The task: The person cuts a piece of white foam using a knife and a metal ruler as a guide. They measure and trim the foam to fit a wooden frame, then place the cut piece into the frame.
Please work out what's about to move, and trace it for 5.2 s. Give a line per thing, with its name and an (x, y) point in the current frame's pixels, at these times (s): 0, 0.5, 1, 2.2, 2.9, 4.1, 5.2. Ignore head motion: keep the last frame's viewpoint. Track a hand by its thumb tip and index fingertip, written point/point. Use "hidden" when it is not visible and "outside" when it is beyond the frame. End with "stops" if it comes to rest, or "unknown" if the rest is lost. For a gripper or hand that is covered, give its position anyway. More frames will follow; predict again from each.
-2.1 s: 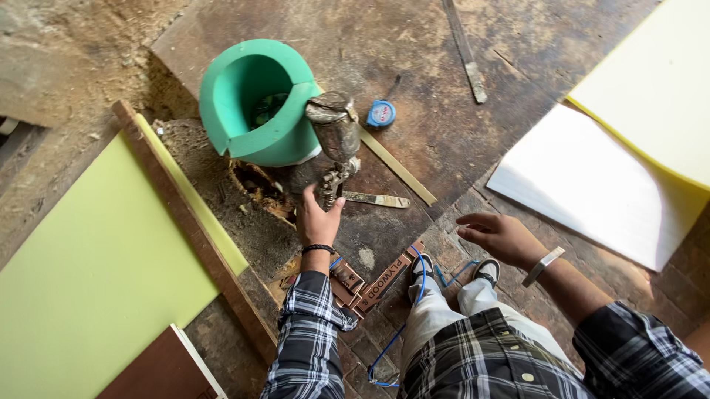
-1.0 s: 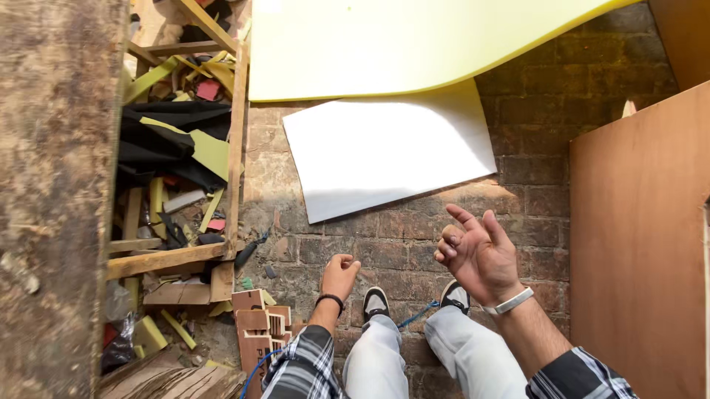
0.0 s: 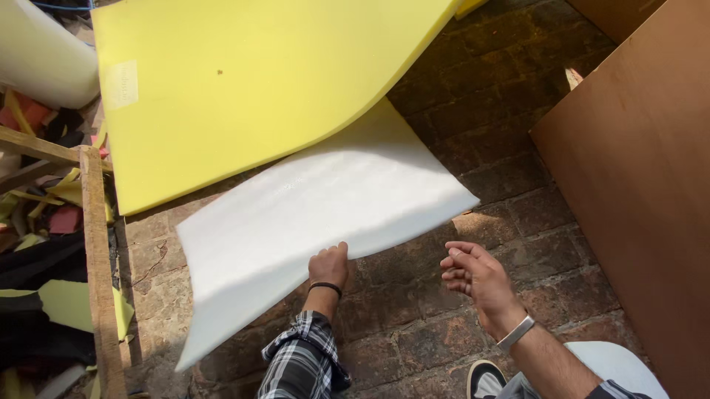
large white foam sheet: (322, 216) (452, 238) hidden outside outside outside outside
left hand: (339, 256)/(341, 251) (371, 1)/(409, 38) unknown
right hand: (457, 251)/(449, 248) outside outside outside outside outside outside

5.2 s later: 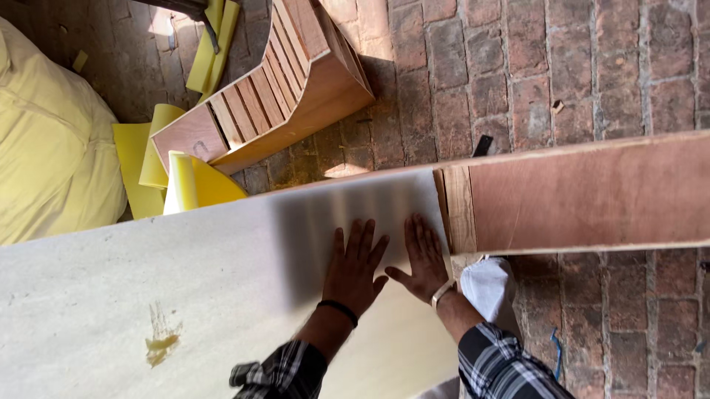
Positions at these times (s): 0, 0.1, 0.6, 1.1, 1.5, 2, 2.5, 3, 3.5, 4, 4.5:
large white foam sheet: (222, 299) (220, 309) (178, 346) (165, 353) (382, 327) outside outside stops
left hand: (388, 277)/(386, 234) (389, 283)/(389, 240) (319, 295)/(297, 232) (357, 288)/(349, 231) (359, 292)/(352, 246) outside outside outside outside outside outside
right hand: (388, 271)/(413, 224) (390, 277)/(418, 232) (389, 270)/(416, 227) (421, 310)/(427, 287) outside outside outside outside outside outside outside

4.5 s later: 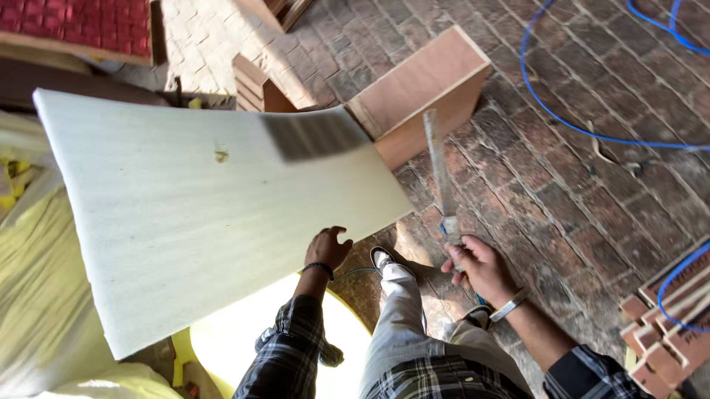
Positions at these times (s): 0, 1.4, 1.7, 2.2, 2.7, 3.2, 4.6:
large white foam sheet: (205, 205) (195, 194) (199, 207) (177, 287) (221, 253) (288, 249) outside
long metal blade knife: (442, 183) (262, 140) (307, 189) (378, 188) (334, 168) (290, 183) (401, 179)
left hand: (350, 241)/(344, 229) (244, 119)/(233, 118) (237, 128)/(231, 128) (211, 172)/(199, 172) (260, 233)/(237, 257) (291, 254)/(296, 275) (340, 372)/(349, 386)
right hand: (454, 250)/(449, 253) (270, 147)/(275, 155) (302, 178)/(305, 181) (399, 182)/(396, 183) (352, 136)/(349, 135) (328, 158)/(324, 155) (421, 145)/(418, 145)

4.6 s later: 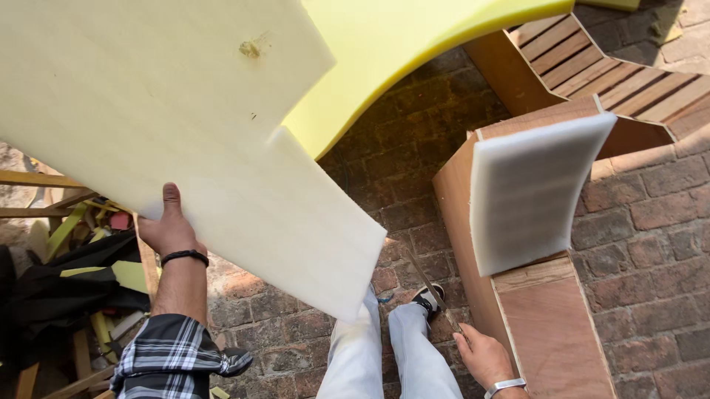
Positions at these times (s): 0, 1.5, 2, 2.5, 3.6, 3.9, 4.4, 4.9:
large white foam sheet: (177, 133) hidden hidden hidden outside stops
long metal blade knife: (427, 283) (487, 359) (508, 352) (453, 343) outside outside outside outside
left hand: (172, 185)/(162, 188) (350, 269)/(352, 262) (509, 84)/(494, 87) (503, 115)/(494, 139) outside outside outside outside
right hand: (457, 336)/(461, 329) outside (448, 338)/(443, 337) (412, 303)/(410, 298) outside outside outside outside

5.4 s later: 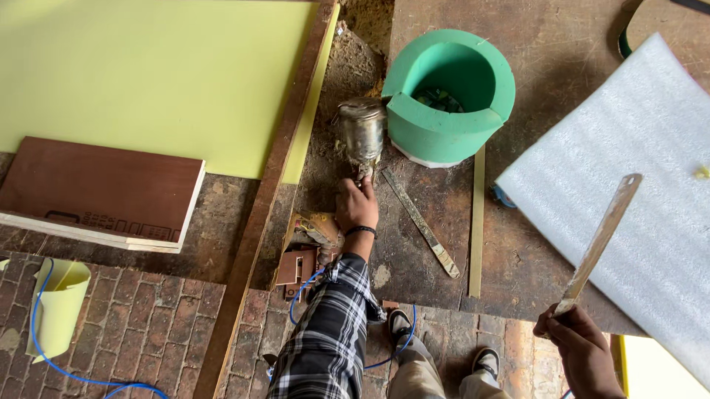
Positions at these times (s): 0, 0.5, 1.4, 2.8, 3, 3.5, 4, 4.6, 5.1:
long metal blade knife: (599, 244) (568, 238) outside hidden hidden outside outside outside outside
left hand: (368, 179)/(354, 187) (377, 196)/(356, 194) outside outside outside outside outside outside outside
right hand: (553, 321)/(547, 316) (536, 317)/(528, 314) outside outside outside outside outside outside outside

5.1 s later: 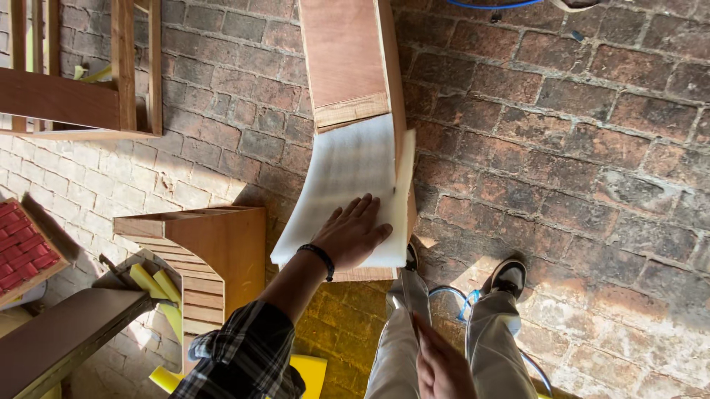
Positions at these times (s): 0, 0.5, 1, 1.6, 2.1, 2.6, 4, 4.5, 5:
small white foam piece: (346, 194) (346, 194) (346, 194) (371, 184) (371, 185) (353, 188) stops
long metal blade knife: (404, 283) (410, 241) (453, 261) (422, 276) (458, 272) (434, 143) (396, 206) (401, 278) (406, 307)
left hand: (387, 224)/(373, 195) (388, 222)/(363, 179) (429, 250)/(395, 202) (391, 203)/(371, 194) (393, 202)/(375, 196) (395, 202)/(371, 191) (392, 217)/(383, 199) (389, 216)/(389, 202) (385, 201)/(385, 188)
right hand: (419, 328)/(411, 304) (439, 317)/(431, 296) (466, 329)/(452, 327) (451, 349)/(439, 345) (443, 333)/(442, 330) (399, 210)/(397, 208) (411, 272)/(401, 277) (414, 336)/(406, 348) (416, 361)/(404, 371)

